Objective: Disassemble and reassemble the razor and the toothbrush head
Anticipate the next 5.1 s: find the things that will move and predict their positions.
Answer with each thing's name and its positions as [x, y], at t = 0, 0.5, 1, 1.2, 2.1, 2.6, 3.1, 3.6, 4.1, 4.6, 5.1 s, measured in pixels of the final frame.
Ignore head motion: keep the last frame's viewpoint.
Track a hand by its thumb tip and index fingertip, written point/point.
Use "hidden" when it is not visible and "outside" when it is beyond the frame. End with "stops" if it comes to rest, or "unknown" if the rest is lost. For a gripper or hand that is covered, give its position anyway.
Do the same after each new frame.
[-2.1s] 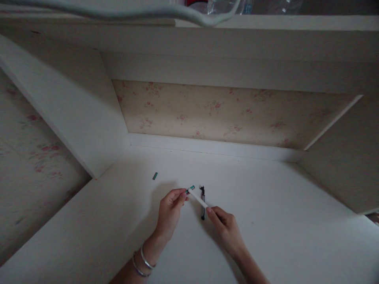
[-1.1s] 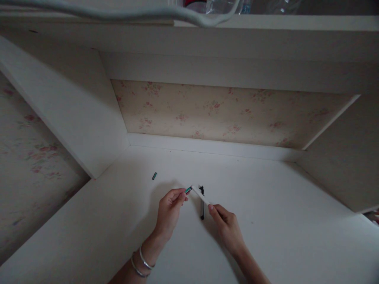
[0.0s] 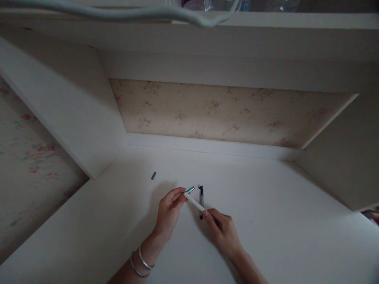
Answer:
white toothbrush: [200, 207] [204, 203] [206, 202] [200, 207] [203, 204] [199, 207] stops

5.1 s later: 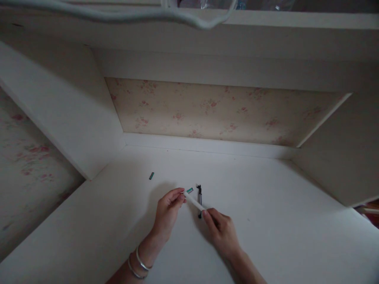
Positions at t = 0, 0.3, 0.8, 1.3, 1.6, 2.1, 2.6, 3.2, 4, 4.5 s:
white toothbrush: [200, 207] [198, 209] [199, 208] [203, 206] [205, 202] [218, 196] [207, 206] [243, 186] [273, 191] [275, 197]
green razor cartridge: [189, 191] [188, 191] [189, 191] [189, 192] [188, 191] [195, 200] [201, 209] [235, 186] [262, 190] [262, 190]
left hand: [185, 194]/[185, 189] [185, 194]/[185, 189] [185, 194]/[185, 189] [184, 193]/[184, 189] [184, 193]/[184, 189] [191, 199]/[191, 194] [199, 205]/[199, 201] stops
right hand: [205, 212]/[205, 221] [205, 212]/[205, 221] [207, 212]/[206, 221] [208, 210]/[208, 220] [208, 210]/[208, 220] [211, 203]/[209, 196] [205, 211]/[198, 207] [239, 190]/[238, 191] [275, 193]/[273, 191] [278, 200]/[280, 202]

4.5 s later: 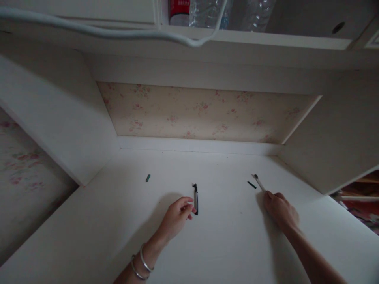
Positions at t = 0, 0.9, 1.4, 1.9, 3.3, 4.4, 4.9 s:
green razor cartridge: [148, 178] [148, 178] [148, 178] [148, 178] [177, 183] [190, 202] [192, 210]
black and silver razor handle: [196, 200] [196, 200] [196, 200] [196, 200] [202, 191] [202, 201] [202, 203]
left hand: [192, 204]/[195, 201] [182, 197]/[184, 196] [176, 195]/[178, 194] [147, 181]/[144, 175] [174, 188]/[176, 183] [189, 206]/[192, 198] [196, 221]/[197, 202]
right hand: [266, 193]/[268, 195] [266, 193]/[266, 195] [271, 195]/[271, 193] [232, 195]/[229, 194] [203, 191]/[200, 186] [194, 197]/[191, 200] [193, 202]/[190, 193]

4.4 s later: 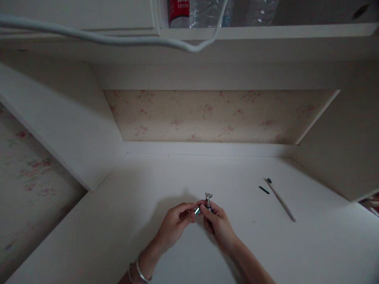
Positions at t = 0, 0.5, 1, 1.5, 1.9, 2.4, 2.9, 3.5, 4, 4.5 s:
green razor cartridge: [197, 210] [199, 220] [197, 216] [198, 213] [196, 214] [198, 214] [197, 214] [185, 198] [185, 197] [187, 199]
black and silver razor handle: [210, 208] [211, 211] [210, 212] [212, 213] [212, 213] [211, 213] [212, 213] [207, 212] [201, 209] [202, 218]
left hand: [196, 214]/[199, 205] [204, 231]/[205, 210] [201, 228]/[201, 208] [200, 223]/[198, 205] [197, 222]/[199, 206] [201, 224]/[199, 206] [200, 224]/[199, 206] [187, 203]/[188, 196] [183, 201]/[188, 196] [184, 204]/[192, 198]
right hand: [201, 204]/[198, 207] [200, 210]/[197, 199] [199, 211]/[195, 203] [200, 213]/[194, 206] [199, 214]/[193, 209] [200, 215]/[193, 213] [200, 216]/[196, 216] [204, 205]/[199, 194] [201, 209]/[194, 206] [201, 207]/[196, 219]

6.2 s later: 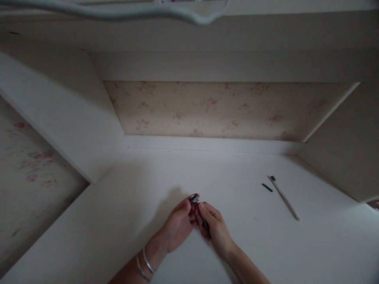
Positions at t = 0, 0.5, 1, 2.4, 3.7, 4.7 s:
green razor cartridge: [193, 197] [193, 197] [192, 196] [199, 218] [188, 197] [189, 198]
black and silver razor handle: [203, 215] [202, 215] [203, 213] [214, 215] [200, 210] [199, 210]
left hand: [189, 202]/[197, 197] [190, 202]/[196, 195] [190, 202]/[197, 196] [197, 216]/[205, 215] [184, 201]/[188, 190] [186, 202]/[189, 191]
right hand: [200, 202]/[197, 219] [200, 202]/[197, 218] [203, 202]/[197, 215] [201, 215]/[197, 228] [200, 207]/[194, 218] [198, 209]/[193, 220]

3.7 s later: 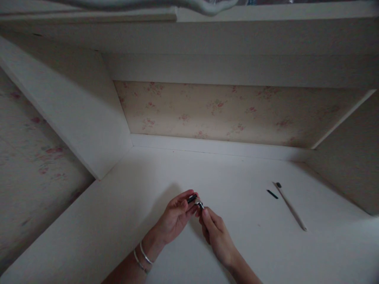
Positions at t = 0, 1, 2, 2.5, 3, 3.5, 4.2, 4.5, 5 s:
black and silver razor handle: [204, 212] [202, 212] [203, 211] [203, 212] [206, 224] stops

